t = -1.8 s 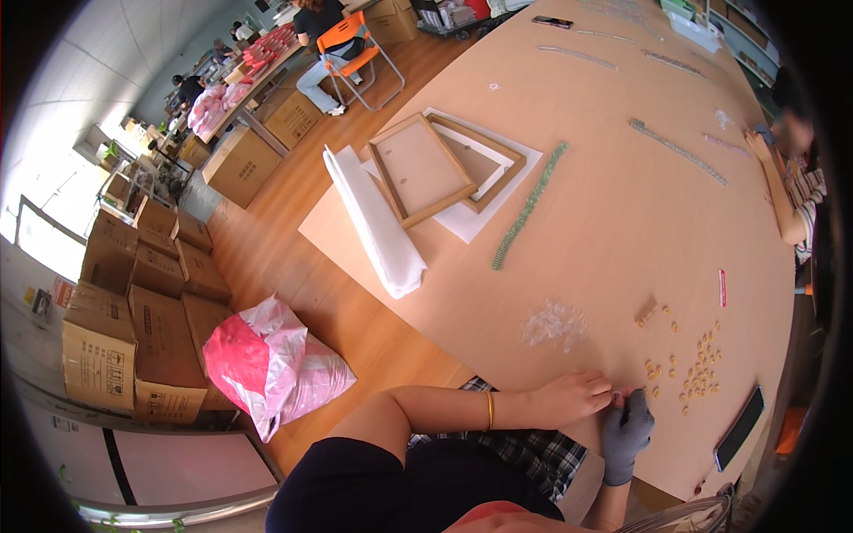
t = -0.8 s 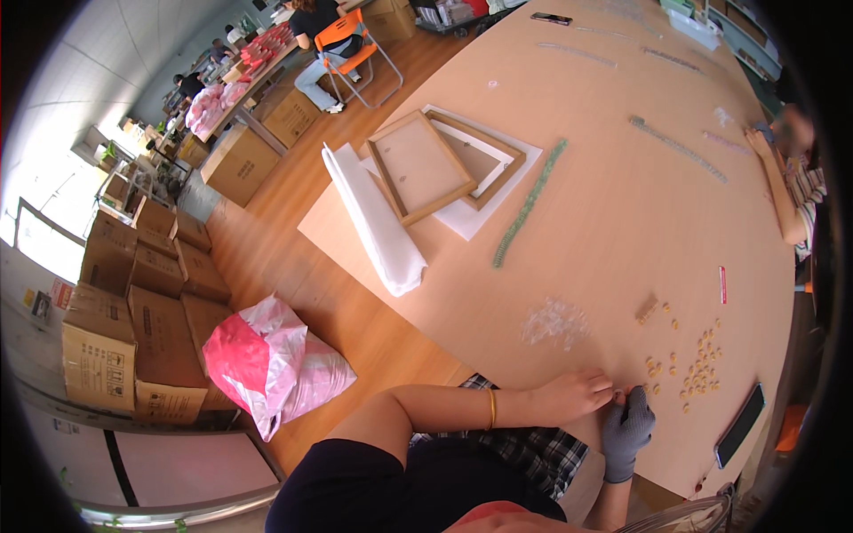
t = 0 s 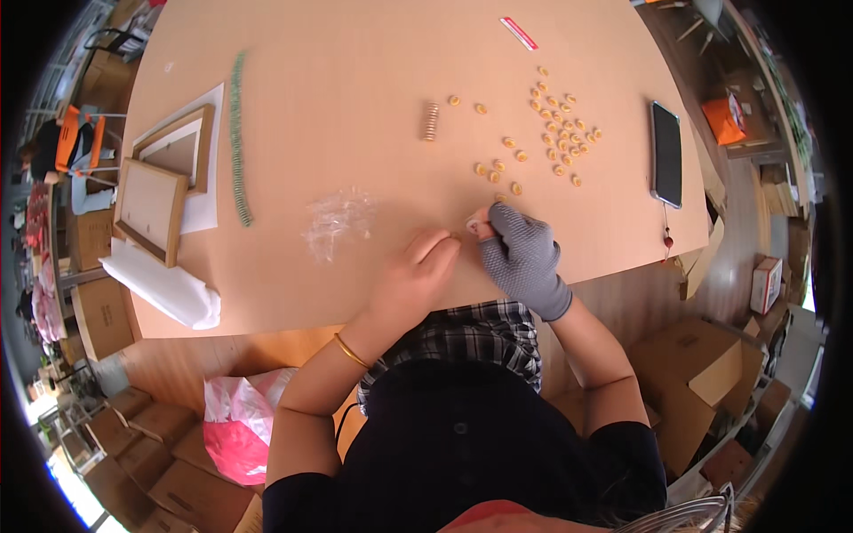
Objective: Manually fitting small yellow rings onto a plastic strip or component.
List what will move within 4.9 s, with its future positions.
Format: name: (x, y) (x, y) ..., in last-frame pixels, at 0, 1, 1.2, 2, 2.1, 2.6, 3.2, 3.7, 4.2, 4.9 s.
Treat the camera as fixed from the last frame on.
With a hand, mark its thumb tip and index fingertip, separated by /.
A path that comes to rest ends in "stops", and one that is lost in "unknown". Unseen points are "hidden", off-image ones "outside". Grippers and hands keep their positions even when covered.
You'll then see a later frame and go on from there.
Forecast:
small white square blade with red mark: (473, 227) (462, 237) (462, 232) (467, 238) (465, 237) (466, 232) (468, 234) (469, 237) (551, 226) (572, 212)
small yellow ring: hidden hidden hidden (459, 239) (459, 238) (458, 236) (459, 237) (459, 238) (479, 213) (508, 176)
left hand: (451, 254)/(456, 246) (447, 258)/(453, 248) (447, 258)/(452, 247) (450, 258)/(455, 250) (449, 257)/(454, 250) (449, 257)/(454, 249) (450, 260)/(456, 250) (450, 273)/(457, 250) (461, 249)/(462, 244) (428, 130)/(419, 114)
right hand: (475, 227)/(482, 227) (467, 236)/(471, 234) (467, 229)/(471, 231) (467, 234)/(473, 236) (467, 235)/(473, 235) (470, 239)/(473, 233) (470, 231)/(473, 232) (474, 235)/(472, 235) (556, 223)/(547, 218) (576, 216)/(568, 209)

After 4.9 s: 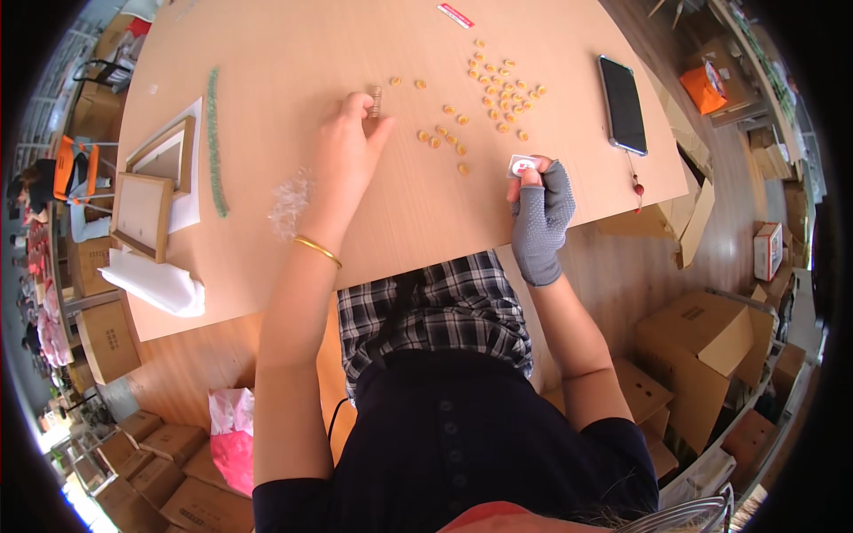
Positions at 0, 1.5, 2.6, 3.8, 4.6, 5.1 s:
small white square blade with red mark: (522, 165) (436, 197) (420, 211) stops
left hand: (379, 115)/(369, 102) (399, 219)/(398, 208) (406, 234)/(407, 221) (399, 242)/(407, 222) (400, 244)/(409, 221) (407, 238)/(409, 224)
right hand: (527, 168)/(518, 164) (437, 196)/(440, 191) (424, 210)/(426, 209) (422, 207)/(423, 204) (423, 205)/(420, 202) (424, 214)/(420, 201)

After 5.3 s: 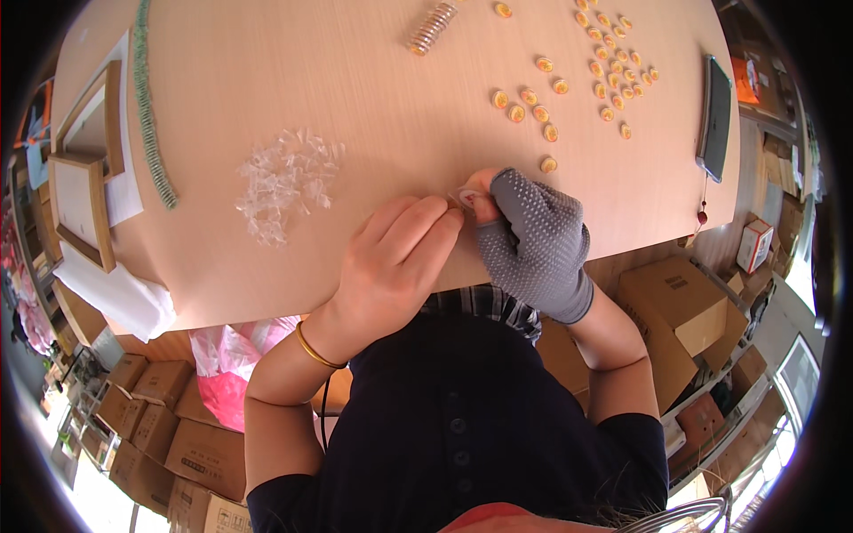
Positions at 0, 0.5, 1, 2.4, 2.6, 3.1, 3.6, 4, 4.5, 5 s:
small white square blade with red mark: (467, 196) (467, 196) (465, 195) (467, 203) (474, 205) (468, 208) (474, 203) (467, 203) (470, 194) (580, 177)
left hand: (442, 225)/(453, 215) (442, 227)/(453, 215) (434, 236)/(451, 213) (433, 241)/(453, 217) (435, 240)/(451, 219) (436, 240)/(450, 217) (442, 231)/(452, 217) (438, 240)/(451, 215) (434, 230)/(449, 210) (509, 142)/(508, 139)
right hand: (474, 204)/(474, 193) (476, 196)/(472, 196) (473, 193)/(472, 190) (475, 212)/(471, 196) (484, 212)/(479, 195) (480, 213)/(474, 209) (480, 211)/(478, 193) (474, 203)/(471, 200) (485, 198)/(486, 184) (595, 184)/(587, 175)

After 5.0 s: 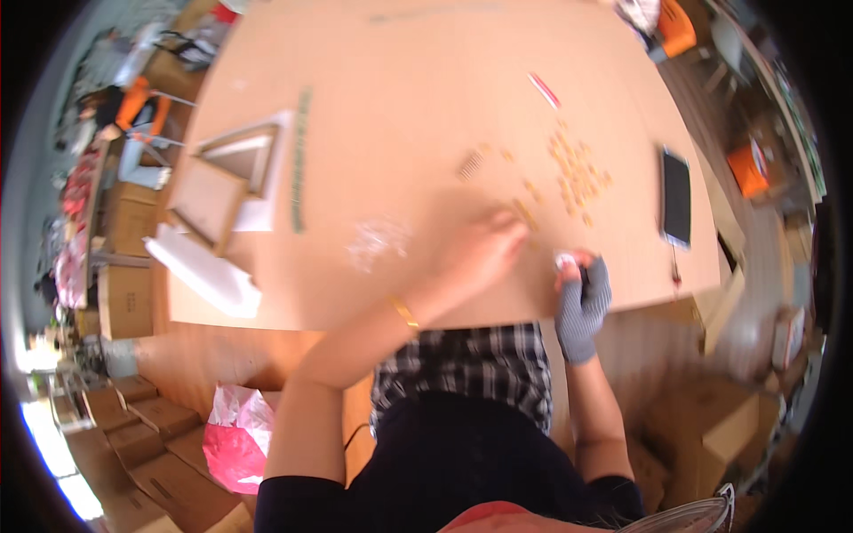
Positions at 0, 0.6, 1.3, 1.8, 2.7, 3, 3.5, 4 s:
small white square blade with red mark: (564, 260) (554, 253) (561, 247) (556, 250) (480, 262) stops
left hand: (518, 243)/(517, 240) (474, 174)/(468, 159) (474, 175)/(484, 154) (487, 254)/(486, 249) (461, 275)/(459, 269) (459, 281)/(462, 275) (459, 286)/(462, 279) (460, 288)/(465, 279)
right hand: (574, 263)/(570, 259) (555, 253)/(554, 253) (563, 247)/(560, 248) (558, 251)/(556, 252) (481, 259)/(485, 258) (477, 259)/(481, 258) (478, 263)/(483, 264) (479, 261)/(484, 265)

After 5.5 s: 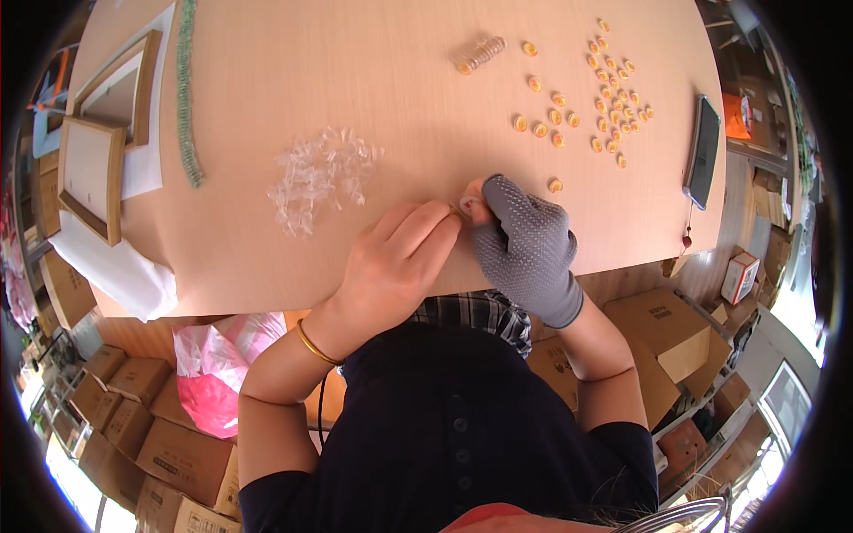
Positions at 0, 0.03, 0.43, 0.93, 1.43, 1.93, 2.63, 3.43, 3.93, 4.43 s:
small white square blade with red mark: (468, 205) (463, 206) (468, 204) (471, 205) (462, 209) (465, 207) (505, 199) (587, 209) (577, 207) (509, 212)
small yellow ring: (456, 211) (455, 210) (454, 208) (456, 207) (453, 210) (455, 210) (454, 209) (532, 152) stops
small yellow ring: hidden hidden hidden hidden hidden hidden hidden hidden (439, 68) (441, 199)
left hand: (439, 236)/(450, 221) (438, 239)/(450, 221) (436, 242)/(450, 220) (441, 234)/(452, 221) (436, 244)/(450, 220) (438, 235)/(451, 220) (440, 223)/(448, 217) (454, 56)/(444, 35) (436, 82)/(431, 72) (437, 211)/(430, 198)
right hand: (468, 204)/(475, 205) (467, 203)/(474, 205) (471, 203)/(475, 201) (473, 205)/(476, 204) (466, 215)/(469, 208) (472, 208)/(469, 204) (510, 203)/(507, 192) (594, 214)/(581, 201) (583, 211)/(573, 199) (515, 214)/(518, 211)

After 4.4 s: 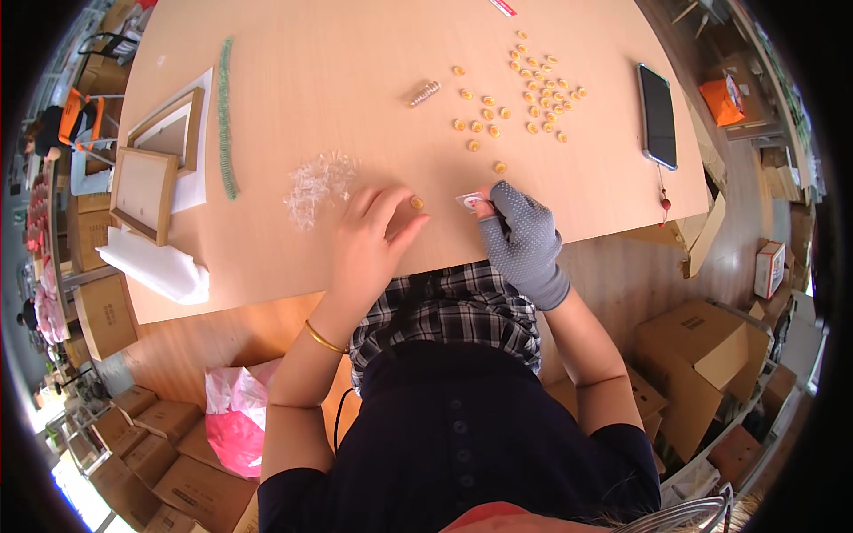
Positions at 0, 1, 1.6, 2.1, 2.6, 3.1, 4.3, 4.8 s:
small white square blade with red mark: (471, 201) (427, 199) (426, 203) (432, 199) (429, 202) (431, 204) (440, 212) (439, 210)
small yellow ring: (417, 203) (422, 209) (422, 212) (425, 212) stops
left hand: (415, 214)/(407, 202) (410, 233)/(420, 216) (410, 243)/(418, 217) (412, 241)/(421, 215) stops
right hand: (475, 202)/(478, 199) (434, 198)/(438, 198) (436, 210)/(434, 197) (435, 201)/(436, 197) (434, 201)/(435, 198) (437, 201)/(435, 199) (450, 225)/(443, 206) (445, 212)/(446, 209)

